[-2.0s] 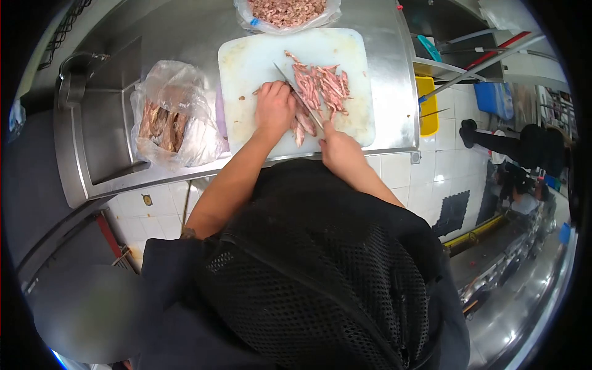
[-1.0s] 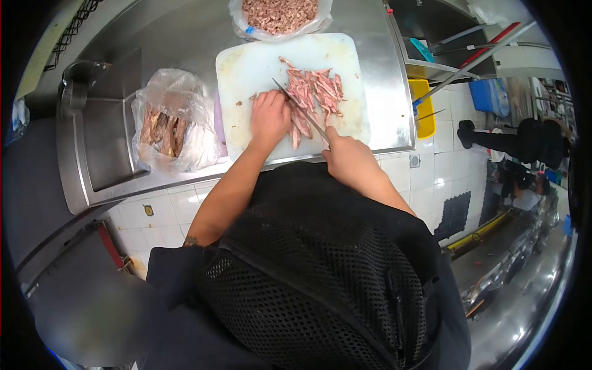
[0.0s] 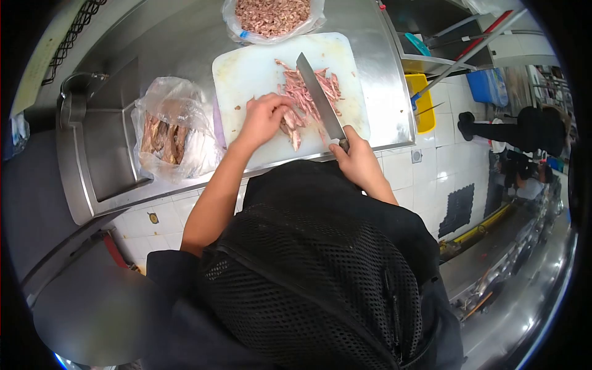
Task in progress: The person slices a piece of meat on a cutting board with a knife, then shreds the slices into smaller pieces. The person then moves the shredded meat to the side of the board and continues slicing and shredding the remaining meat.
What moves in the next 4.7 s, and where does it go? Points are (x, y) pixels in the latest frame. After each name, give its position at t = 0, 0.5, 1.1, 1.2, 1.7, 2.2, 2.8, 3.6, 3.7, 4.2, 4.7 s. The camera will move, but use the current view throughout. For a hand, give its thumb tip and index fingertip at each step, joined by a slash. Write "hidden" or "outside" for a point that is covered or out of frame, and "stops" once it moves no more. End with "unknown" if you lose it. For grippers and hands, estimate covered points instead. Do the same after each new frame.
large kitchen knife: (323, 105) (299, 112) (288, 97) (289, 100) (289, 106) (294, 105) (296, 113) (287, 103) (300, 112) (294, 116) (285, 104)
left hand: (286, 108)/(289, 103) (284, 110)/(285, 102) (284, 110)/(284, 103) (284, 110)/(283, 103) (283, 108)/(282, 102) (284, 107)/(284, 103) (278, 104)/(278, 100) stops
right hand: (333, 145)/(342, 138) (327, 154)/(334, 142) (310, 127)/(316, 117) (313, 134)/(320, 122) (313, 143)/(318, 131) (316, 134)/(322, 124) (321, 153)/(325, 141) (308, 133)/(313, 121) (320, 142)/(325, 132) (321, 155)/(324, 137) (304, 131)/(310, 121)

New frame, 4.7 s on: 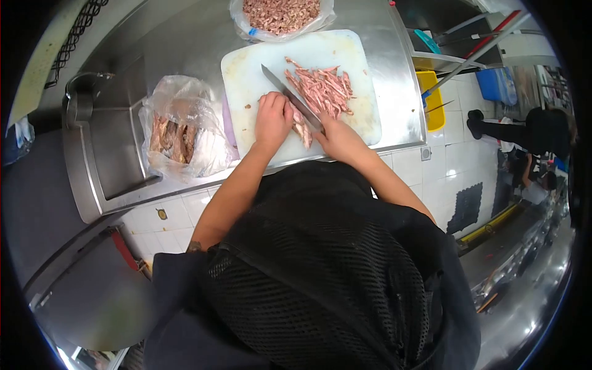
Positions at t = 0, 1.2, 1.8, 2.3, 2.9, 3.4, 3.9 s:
large kitchen knife: (296, 103) (319, 113) (319, 114) (308, 122) (290, 101) (320, 127) (307, 106)
piece of cooked meat: (295, 119) (288, 117) (294, 121) (291, 124) (279, 121) (289, 124) (303, 122)
left hand: (287, 102)/(287, 98) (304, 143)/(311, 138) (283, 106)/(284, 100) (286, 110)/(288, 106) (285, 110)/(287, 105) (286, 108)/(288, 102) (293, 113)/(297, 108)
right hand: (316, 131)/(321, 120) (339, 147)/(344, 136) (339, 147)/(344, 136) (336, 157)/(342, 144) (312, 133)/(317, 122) (340, 159)/(346, 149) (331, 135)/(334, 120)

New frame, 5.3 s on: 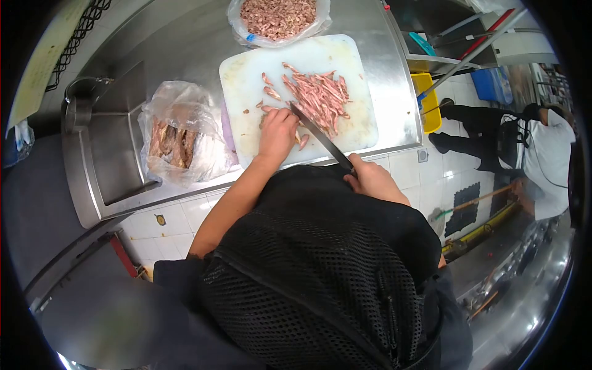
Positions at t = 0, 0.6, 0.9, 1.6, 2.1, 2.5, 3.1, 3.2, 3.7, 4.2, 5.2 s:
large kitchen knife: (324, 141) (316, 122) (316, 121) (307, 114) (316, 118) (318, 119) (314, 125) (314, 126) (308, 110) (318, 123) (315, 125)
left hand: (295, 121)/(296, 118) (296, 123)/(297, 115) (298, 116)/(297, 115) (395, 115)/(397, 105) (268, 96)/(273, 87) (296, 107)/(292, 108) (290, 110)/(289, 109) (290, 110)/(289, 108) (283, 112)/(285, 108) (284, 110)/(286, 104) (289, 111)/(293, 107)
right hand: (349, 176)/(354, 164) (339, 153)/(344, 141) (338, 152)/(342, 141) (339, 154)/(337, 144) (337, 151)/(342, 140) (336, 150)/(342, 138) (340, 160)/(344, 147) (340, 162)/(345, 150) (333, 148)/(339, 133) (338, 156)/(346, 147) (333, 158)/(340, 147)

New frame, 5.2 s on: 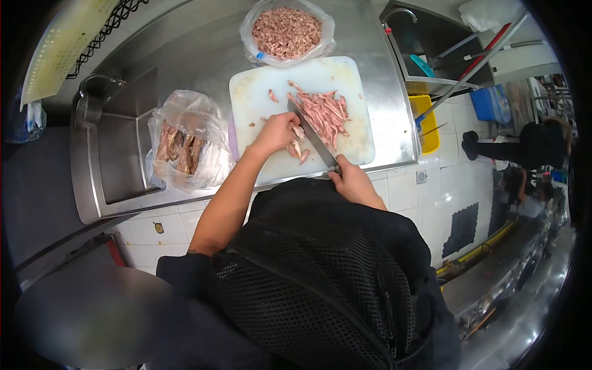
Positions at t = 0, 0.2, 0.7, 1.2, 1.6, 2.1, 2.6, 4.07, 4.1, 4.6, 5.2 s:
large kitchen knife: (315, 141) (317, 139) (327, 138) (337, 154) (324, 133) (315, 135) (318, 138) (318, 141) (319, 140) (319, 147) (313, 156)
piece of cooked meat: (290, 145) (289, 145) (285, 136) (285, 136) (285, 136) (285, 136) (286, 139) (283, 139) (285, 139) (284, 141) (277, 137)
left hand: (292, 126)/(296, 123) (287, 124)/(290, 116) (302, 125)/(303, 124) (390, 115)/(394, 103) (304, 154)/(309, 147) (309, 160)/(311, 157) (299, 124)/(296, 118) (289, 142)/(292, 129) (289, 141)/(293, 128) (288, 138)/(286, 132) (289, 136)/(283, 137)
right hand: (331, 172)/(338, 162) (337, 174)/(343, 164) (340, 174)/(347, 166) (343, 175)/(350, 168) (337, 171)/(345, 164) (332, 168)/(339, 160) (332, 171)/(340, 163) (337, 176)/(345, 169) (337, 176)/(345, 169) (340, 183)/(348, 175) (340, 191)/(346, 182)

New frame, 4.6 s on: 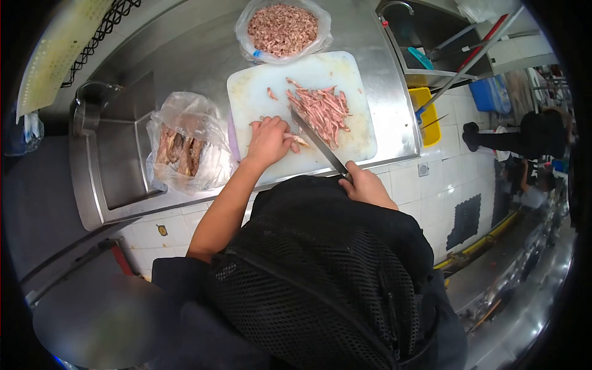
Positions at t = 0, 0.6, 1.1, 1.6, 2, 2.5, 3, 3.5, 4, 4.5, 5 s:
large kitchen knife: (320, 144) (315, 153) (310, 137) (370, 121) (369, 137) (366, 123) (328, 121) (331, 127) (317, 141) (299, 132) (316, 148)
piece of cooked meat: (285, 140) (278, 136) (279, 134) (296, 138) (296, 138) (290, 138) (284, 137) (281, 138) (280, 142) (276, 141) (268, 142)
left hand: (288, 136)/(286, 130) (290, 134)/(283, 135) (289, 133)/(286, 128) (297, 116)/(298, 112) (409, 101)/(409, 89) (285, 130)/(284, 122) (291, 139)/(292, 131) (292, 137)/(296, 128) (290, 136)/(294, 132) (289, 133)/(291, 131) (270, 125)/(272, 119)
right hand: (342, 179)/(350, 171) (344, 188)/(349, 178) (333, 169)/(339, 159) (367, 155)/(374, 153) (366, 159)/(374, 154) (367, 159)/(374, 151) (339, 158)/(346, 154) (341, 164)/(349, 160) (339, 173)/(348, 167) (320, 164)/(327, 155) (338, 179)/(345, 171)

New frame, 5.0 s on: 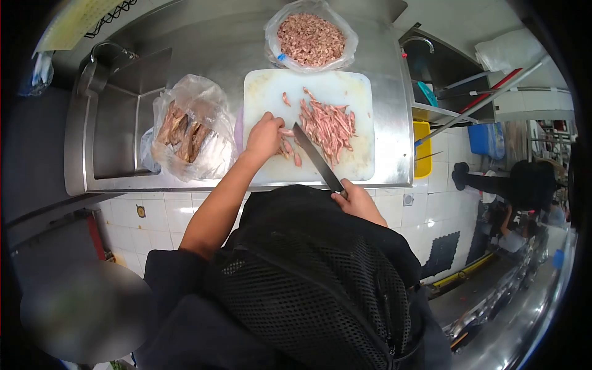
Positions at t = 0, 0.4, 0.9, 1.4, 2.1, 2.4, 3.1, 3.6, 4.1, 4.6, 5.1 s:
large kitchen knife: (319, 160) (324, 154) (306, 137) (308, 134) (322, 162) (314, 163) (301, 149) (304, 157) (317, 152) (312, 154) (302, 139)
piece of cooked meat: (280, 145) (293, 142) (291, 143) (291, 144) (289, 150) (284, 145) (272, 145) (264, 144) (287, 143) stops
left hand: (279, 129)/(282, 124) (295, 132)/(299, 129) (293, 134)/(295, 133) (291, 139)/(296, 134) (297, 156)/(298, 151) (293, 147)/(294, 145) (290, 147)/(291, 146) (265, 147)/(270, 139) (291, 142)/(297, 137) (289, 138)/(292, 137) (288, 140)/(289, 139)
right hand: (335, 194)/(342, 188) (337, 189)/(345, 184) (324, 169)/(331, 159) (324, 165)/(333, 158) (338, 196)/(349, 190) (331, 196)/(340, 189) (313, 179)/(322, 175) (316, 186)/(325, 181) (325, 183)/(334, 178) (334, 187)/(341, 178) (323, 166)/(329, 157)

